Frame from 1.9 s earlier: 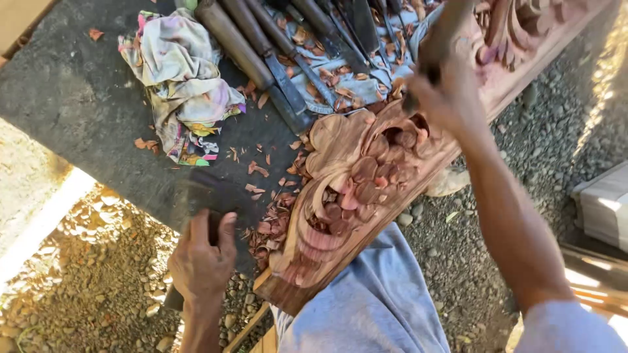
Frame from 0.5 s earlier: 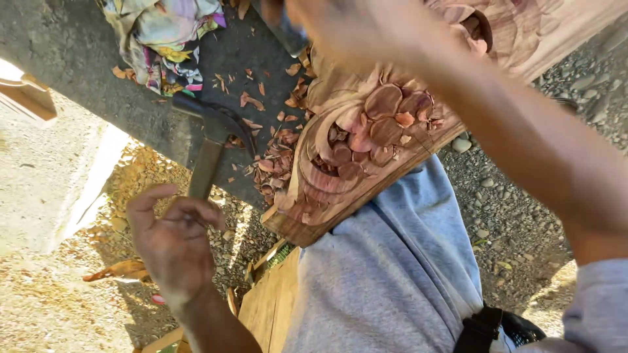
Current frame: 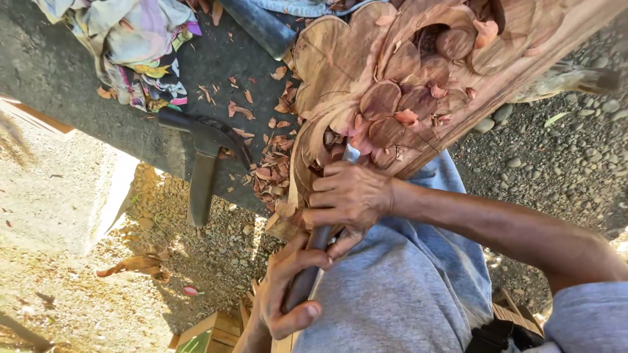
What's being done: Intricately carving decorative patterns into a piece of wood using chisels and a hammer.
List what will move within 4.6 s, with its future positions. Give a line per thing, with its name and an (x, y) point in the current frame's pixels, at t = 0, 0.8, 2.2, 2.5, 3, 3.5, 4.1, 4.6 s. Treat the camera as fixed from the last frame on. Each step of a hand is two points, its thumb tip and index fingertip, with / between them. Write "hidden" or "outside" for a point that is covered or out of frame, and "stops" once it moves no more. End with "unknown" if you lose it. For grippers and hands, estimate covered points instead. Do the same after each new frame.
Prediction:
wide chisel with dark brown handle: (320, 235) (330, 229) (331, 218) (314, 202) (310, 206) (324, 252) (317, 216) (318, 212)
left hand: (313, 314)/(325, 260) (329, 296)/(337, 257) (318, 273)/(329, 237) (287, 265)/(308, 232) (272, 248)/(291, 215) (303, 282)/(301, 263) (296, 276)/(307, 236) (292, 272)/(306, 236)
right hand: (330, 259)/(323, 217) (341, 253)/(337, 209) (341, 240)/(336, 197) (326, 221)/(319, 185) (317, 220)/(312, 184) (327, 278)/(325, 215) (327, 237)/(324, 195) (327, 238)/(326, 193)

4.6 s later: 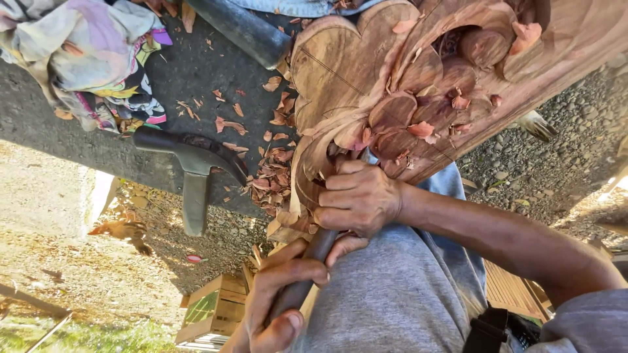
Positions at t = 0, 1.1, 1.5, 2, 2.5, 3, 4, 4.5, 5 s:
black claw hammer: (196, 171) (196, 171) (196, 171) (196, 171) (196, 171) (196, 171) (178, 179) (237, 242) (396, 345)
wide chisel with dark brown handle: (321, 245) (387, 259) (379, 259) (380, 262) (385, 250) (391, 246) (424, 249) (440, 190) (404, 264)
left hand: (297, 320)/(309, 274) (371, 183)/(355, 145) (324, 185)/(316, 162) (367, 166)/(357, 132) (370, 167)/(356, 129) (355, 174)/(364, 155) (211, 178)/(165, 170) (267, 252)/(261, 238) (401, 315)/(388, 316)
right hand: (331, 270)/(329, 222) (385, 282)/(389, 238) (379, 280)/(383, 235) (382, 288)/(384, 241) (384, 273)/(389, 229) (390, 268)/(396, 226) (434, 270)/(424, 232) (439, 222)/(432, 171) (424, 293)/(408, 256)

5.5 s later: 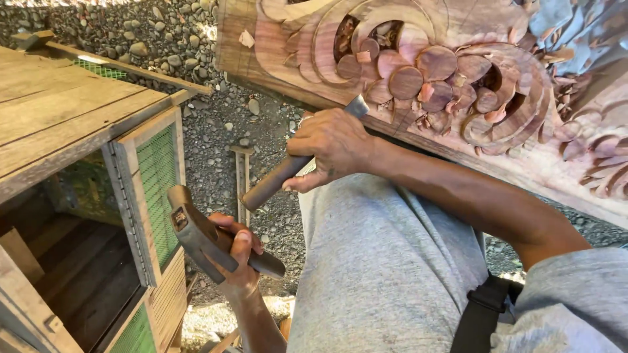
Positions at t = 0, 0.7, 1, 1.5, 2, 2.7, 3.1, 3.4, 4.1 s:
black claw hammer: (216, 247) (222, 249) (252, 230) (214, 239) (214, 229) (212, 233) (206, 239) (202, 243) (213, 239)
wide chisel with dark brown handle: (299, 160) (299, 157) (298, 155) (300, 152) (300, 146) (299, 146) (299, 148) (300, 145) (304, 147)
left hand: (247, 230)/(226, 219) (250, 234)/(233, 229) (268, 217)/(257, 214) (240, 224)/(227, 224) (242, 218)/(229, 215) (241, 221)/(228, 218) (246, 222)/(230, 218) (246, 222)/(232, 218) (250, 222)/(240, 223)
right hand: (290, 186)/(311, 156) (292, 183)/(309, 152) (291, 178)/(307, 151) (292, 178)/(309, 150) (291, 170)/(309, 144) (291, 169)/(308, 142) (294, 169)/(304, 141) (293, 168)/(307, 140) (300, 171)/(312, 141)

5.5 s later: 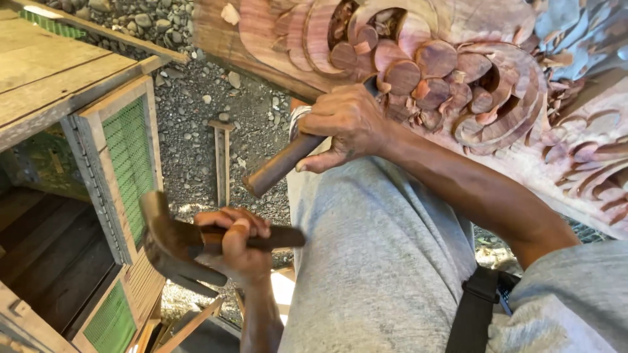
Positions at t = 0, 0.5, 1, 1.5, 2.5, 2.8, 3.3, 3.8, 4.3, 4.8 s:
black claw hammer: (204, 241) (225, 227) (205, 121) outside outside stops
wide chisel with dark brown handle: (308, 140) (310, 134) (368, 188) (360, 201) (327, 133) (327, 132) (330, 132) (324, 133) (324, 134) (338, 126)
left hand: (252, 212)/(246, 212) (264, 202)/(254, 201) (228, 134)/(203, 119) outside (311, 154)/(321, 135) (309, 152)/(318, 135) (307, 156)/(315, 140) (299, 153)/(307, 135) (302, 153)/(309, 138) (316, 156)/(320, 138)
right hand: (302, 162)/(312, 129) (303, 156)/(310, 122) (353, 211)/(362, 178) (339, 219)/(359, 192) (318, 167)/(331, 120) (317, 164)/(336, 117) (313, 168)/(350, 126) (316, 165)/(327, 118) (317, 160)/(338, 122) (324, 158)/(349, 128)

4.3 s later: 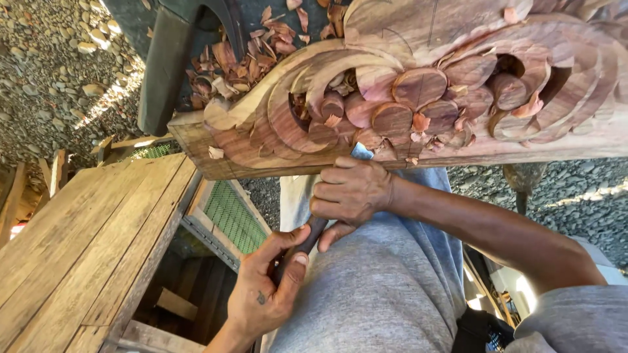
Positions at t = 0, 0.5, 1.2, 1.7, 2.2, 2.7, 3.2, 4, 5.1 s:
wide chisel with dark brown handle: (317, 224) (325, 211) (321, 223) (336, 224) (332, 222) (381, 255) (333, 240) (332, 233) (356, 271)
left hand: (302, 256)/(306, 234) (314, 254)/(313, 232) (308, 258)/(309, 236) (325, 253)/(325, 229) (317, 259)/(320, 235) (366, 300)/(372, 276) (323, 277)/(323, 249) (320, 269)/(322, 244) (336, 309)/(343, 276)
right hand: (321, 249)/(324, 206) (325, 247)/(337, 204) (326, 256)/(331, 207) (329, 240)/(351, 202) (337, 256)/(344, 207) (372, 268)/(388, 234) (343, 265)/(331, 227) (334, 257)/(342, 220) (356, 297)/(355, 248)

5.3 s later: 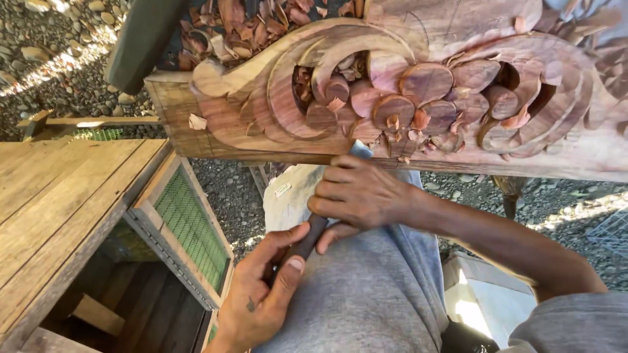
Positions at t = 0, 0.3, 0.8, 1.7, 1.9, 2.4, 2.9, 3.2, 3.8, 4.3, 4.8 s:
wide chisel with dark brown handle: (318, 221) (318, 223) (327, 226) (354, 231) (379, 277) (319, 219) (318, 213) (325, 207) (305, 217) (313, 214) (323, 212)
left hand: (298, 266)/(305, 237) (300, 264)/(306, 234) (311, 266)/(316, 238) (359, 284)/(357, 254) (355, 327)/(362, 293) (301, 263)/(308, 231) (305, 259)/(311, 232) (309, 251)/(313, 221) (290, 263)/(295, 230) (303, 256)/(304, 227) (310, 252)/(309, 224)
right hand: (322, 256)/(318, 210) (324, 255)/(321, 205) (333, 260)/(337, 210) (349, 247)/(369, 214) (374, 314)/(364, 244) (325, 249)/(321, 200) (322, 247)/(332, 200) (323, 235)/(338, 195) (311, 253)/(316, 204) (316, 252)/(319, 200) (321, 251)/(333, 200)

